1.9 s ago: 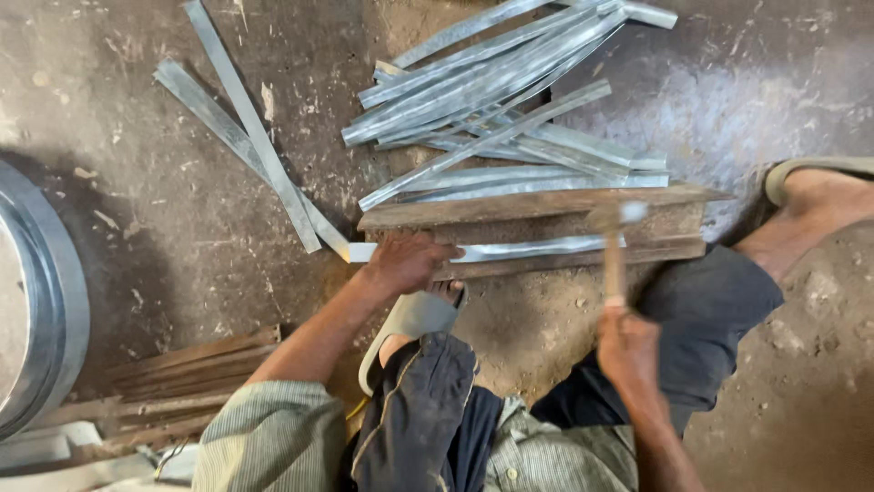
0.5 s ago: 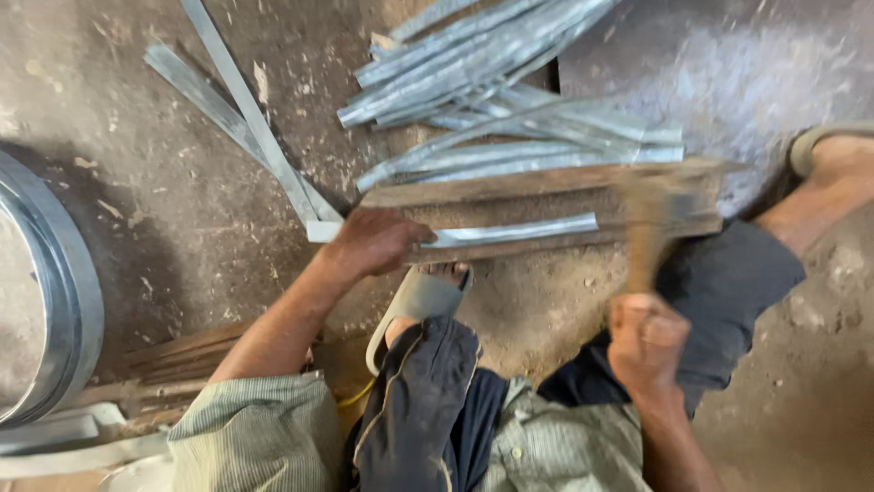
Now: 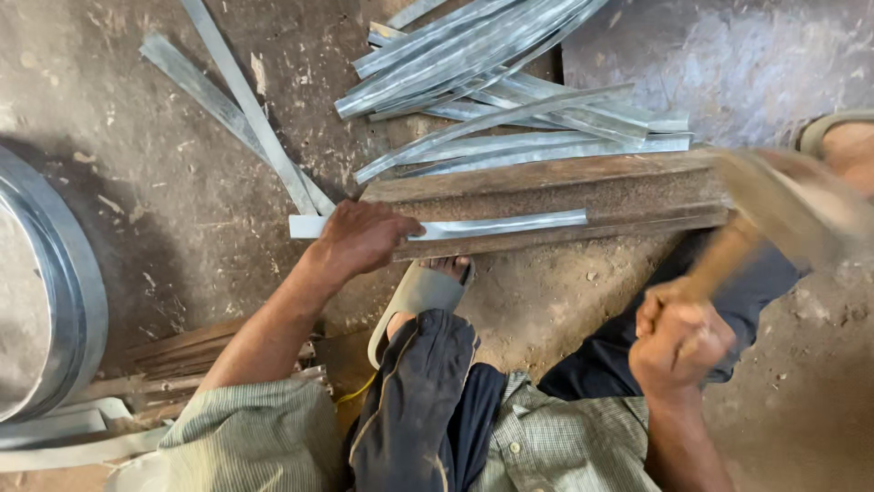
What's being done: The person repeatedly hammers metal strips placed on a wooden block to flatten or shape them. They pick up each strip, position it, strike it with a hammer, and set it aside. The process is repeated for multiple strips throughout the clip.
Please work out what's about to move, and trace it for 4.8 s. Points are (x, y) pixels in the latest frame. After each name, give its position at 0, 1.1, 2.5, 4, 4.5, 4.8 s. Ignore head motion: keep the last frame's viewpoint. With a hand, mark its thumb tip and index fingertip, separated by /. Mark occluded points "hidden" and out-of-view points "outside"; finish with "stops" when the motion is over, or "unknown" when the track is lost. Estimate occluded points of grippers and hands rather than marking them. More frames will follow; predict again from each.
wooden-handled hammer: (731, 249) (571, 297) (565, 245) (818, 289) (855, 342) (699, 234)
galvanized metal strip: (440, 230) (493, 223) (527, 221) (487, 229) (473, 230) (467, 229)
left hand: (395, 237)/(421, 230) (525, 262)/(530, 267) (457, 271)/(471, 232) (402, 243)/(429, 233) (391, 246)/(416, 239) (382, 239)/(410, 229)
right hand: (660, 294)/(635, 309) (547, 324)/(556, 351) (582, 289)/(579, 318) (704, 318)/(675, 319) (693, 309)/(679, 321) (682, 287)/(662, 305)

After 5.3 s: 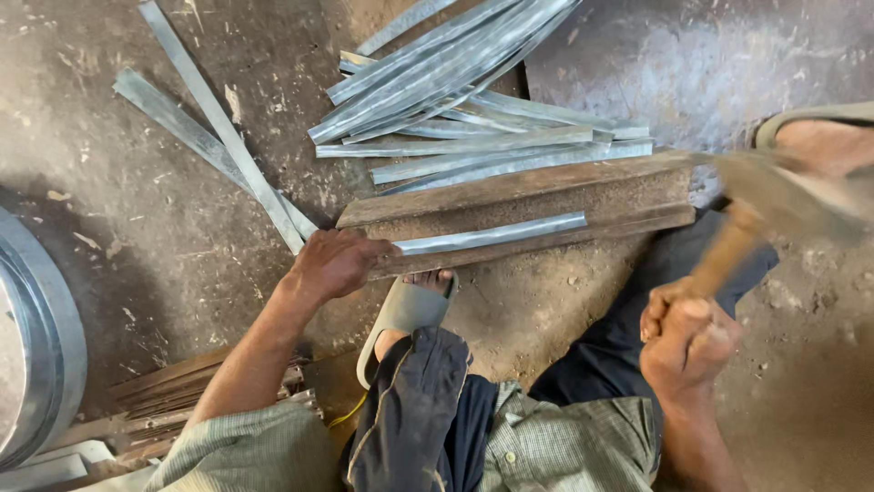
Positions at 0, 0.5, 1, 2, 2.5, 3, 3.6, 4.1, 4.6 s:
wooden-handled hammer: (733, 243) (721, 287) (615, 272) (563, 248) (557, 258) (581, 236) (623, 285) (590, 272) (539, 255)
galvanized metal strip: (451, 242) (470, 240) (486, 236) (527, 226) (541, 223) (559, 219) (556, 222) (536, 228) (516, 230)
left hand: (371, 258)/(396, 250) (382, 262)/(412, 252) (402, 260)/(429, 249) (450, 274)/(467, 242) (444, 262)/(477, 235) (447, 273)/(462, 241) (441, 281)/(458, 243) (442, 289)/(451, 244) (408, 267)/(431, 249)
right hand: (656, 296)/(634, 315) (625, 299)/(614, 311) (600, 303)/(595, 321) (578, 294)/(577, 324) (562, 296)/(566, 331) (586, 288)/(577, 308) (580, 306)/(567, 314) (568, 308)/(566, 320) (568, 298)/(572, 318)

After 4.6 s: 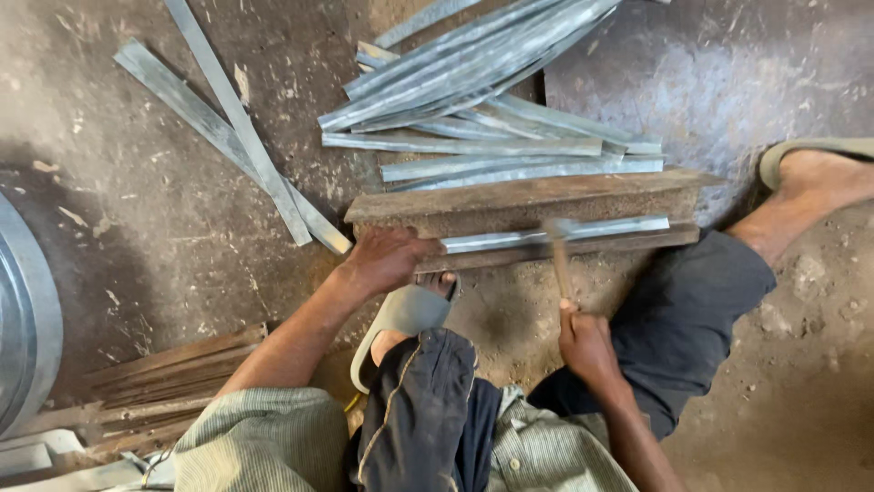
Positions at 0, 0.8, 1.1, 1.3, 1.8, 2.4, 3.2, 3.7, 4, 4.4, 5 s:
wooden-handled hammer: (561, 267) (629, 281) (654, 269) (582, 262) (624, 252) (628, 293) (562, 298) (562, 298) (553, 300) (570, 304) (653, 283)
galvanized metal strip: (526, 238) (501, 242) (494, 243) (484, 243) (473, 241) (463, 242) (470, 55) stops
galvanized metal strip: (238, 119) (238, 119) (238, 119) (238, 119) (238, 119) (238, 119) (238, 119) (220, 115) (357, 15) (492, 230) (490, 235)
left hand: (415, 268)/(440, 251) (386, 266)/(415, 259) (372, 273)/(403, 261) (364, 268)/(401, 261) (350, 268)/(383, 262) (348, 269)/(365, 256) (333, 130)/(282, 87) (239, 171)/(240, 174) (331, 201)/(322, 182) (420, 261)/(443, 233) (421, 257)/(434, 234)
right hand: (579, 310)/(581, 330) (603, 310)/(599, 325) (606, 312)/(596, 329) (588, 306)/(594, 325) (614, 302)/(606, 330) (611, 329)/(598, 359) (524, 312)/(531, 333) unknown

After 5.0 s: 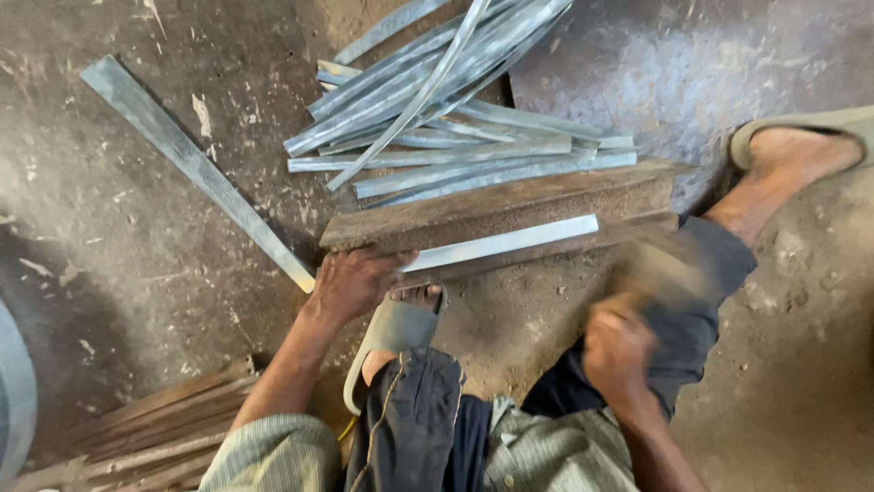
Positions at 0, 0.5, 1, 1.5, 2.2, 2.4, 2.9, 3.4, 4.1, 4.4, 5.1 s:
wooden-handled hammer: (639, 294) (585, 261) (609, 253) (634, 238) (628, 312) (566, 257) (641, 252) (611, 285) (526, 282) (654, 328) (574, 275)
galvanized metal strip: (471, 250) (467, 250) (454, 252) (481, 246) (520, 242) (519, 240) (525, 241) (501, 247) (475, 249) (466, 254) (453, 257)
left hand: (402, 280)/(413, 255) (394, 277)/(405, 254) (381, 283)/(391, 255) (416, 278)/(424, 250) (446, 274)/(466, 247) (444, 268)/(468, 241) (443, 283)/(470, 249) (432, 291)/(443, 255) (396, 270)/(423, 254) (390, 272)/(415, 258) (374, 279)/(401, 266)
right hand: (609, 312)/(604, 322) (604, 295)/(607, 318) (617, 283)/(616, 309) (632, 287)/(616, 307) (586, 324)/(579, 336) (577, 307)/(569, 334) (612, 313)/(594, 329) (586, 333)/(571, 350) (553, 310)/(556, 336) (582, 329)/(580, 344) (582, 323)/(578, 348)

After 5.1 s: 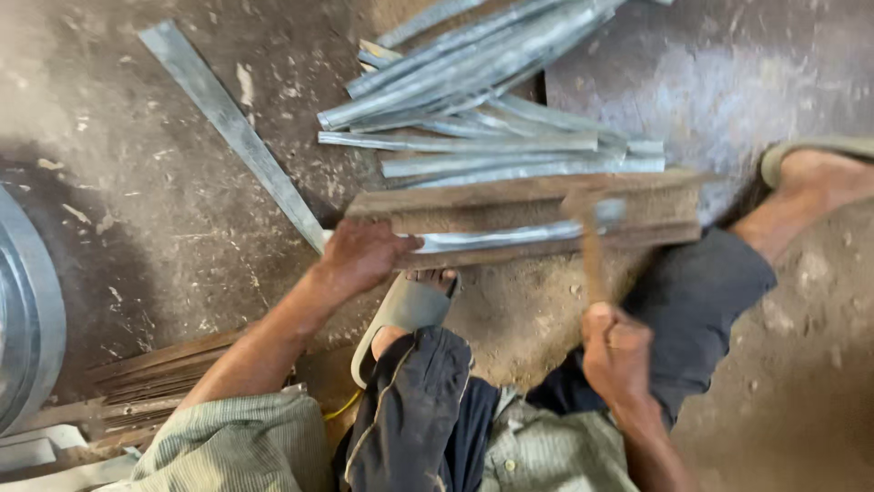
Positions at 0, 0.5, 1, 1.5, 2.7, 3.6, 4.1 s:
wooden-handled hammer: (593, 257) (649, 267) (744, 300) (705, 306) (559, 304) (606, 311) (582, 272)
galvanized metal strip: (471, 241) (450, 236) (445, 239) (423, 241) (436, 236) (436, 236) (523, 236)
left hand: (392, 252)/(419, 244) (381, 240)/(403, 241) (363, 242)/(395, 239) (349, 247)/(381, 244) (479, 266)/(477, 252) (467, 221)/(480, 200) (417, 261)/(439, 246)
right hand: (594, 315)/(587, 341) (615, 324)/(604, 338) (640, 332)/(627, 334) (636, 324)/(613, 338) (525, 326)/(535, 352) (593, 295)/(588, 325) (587, 311)/(580, 340)

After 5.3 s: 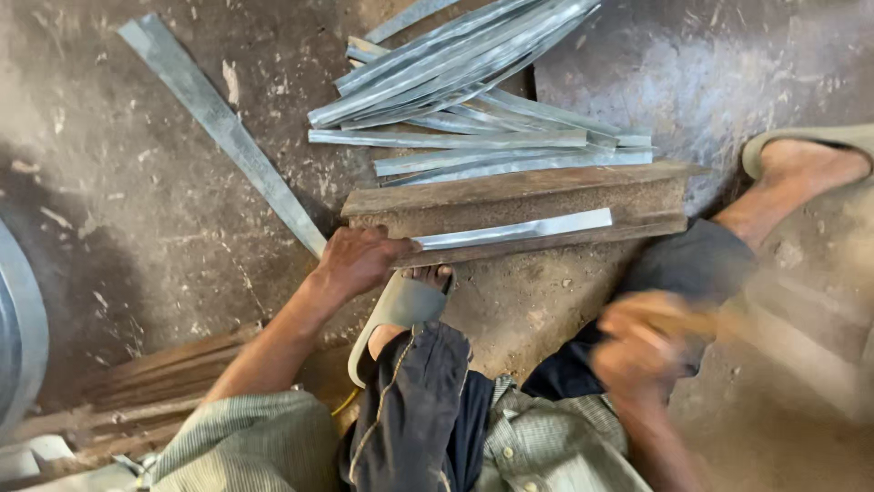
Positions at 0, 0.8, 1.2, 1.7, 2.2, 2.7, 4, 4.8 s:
wooden-handled hammer: (710, 324) (837, 327) (804, 255) (770, 292) (752, 307) (624, 276) (680, 300) (683, 266)
galvanized metal strip: (478, 236) (462, 239) (454, 240) (461, 239) (490, 237) (499, 237) (564, 228) (545, 232)
left hand: (388, 255)/(416, 246) (362, 252)/(394, 245) (354, 256)/(382, 247) (366, 257)/(391, 249) (393, 258)/(425, 248) (416, 255)/(442, 245) (459, 255)/(489, 243) (454, 279)/(473, 244)
right hand: (627, 310)/(618, 316) (705, 317)/(680, 317) (692, 304)/(684, 317) (658, 306)/(635, 314) (653, 308)/(635, 321) (610, 306)/(601, 319) (624, 320)/(615, 329) (643, 324)/(621, 333)

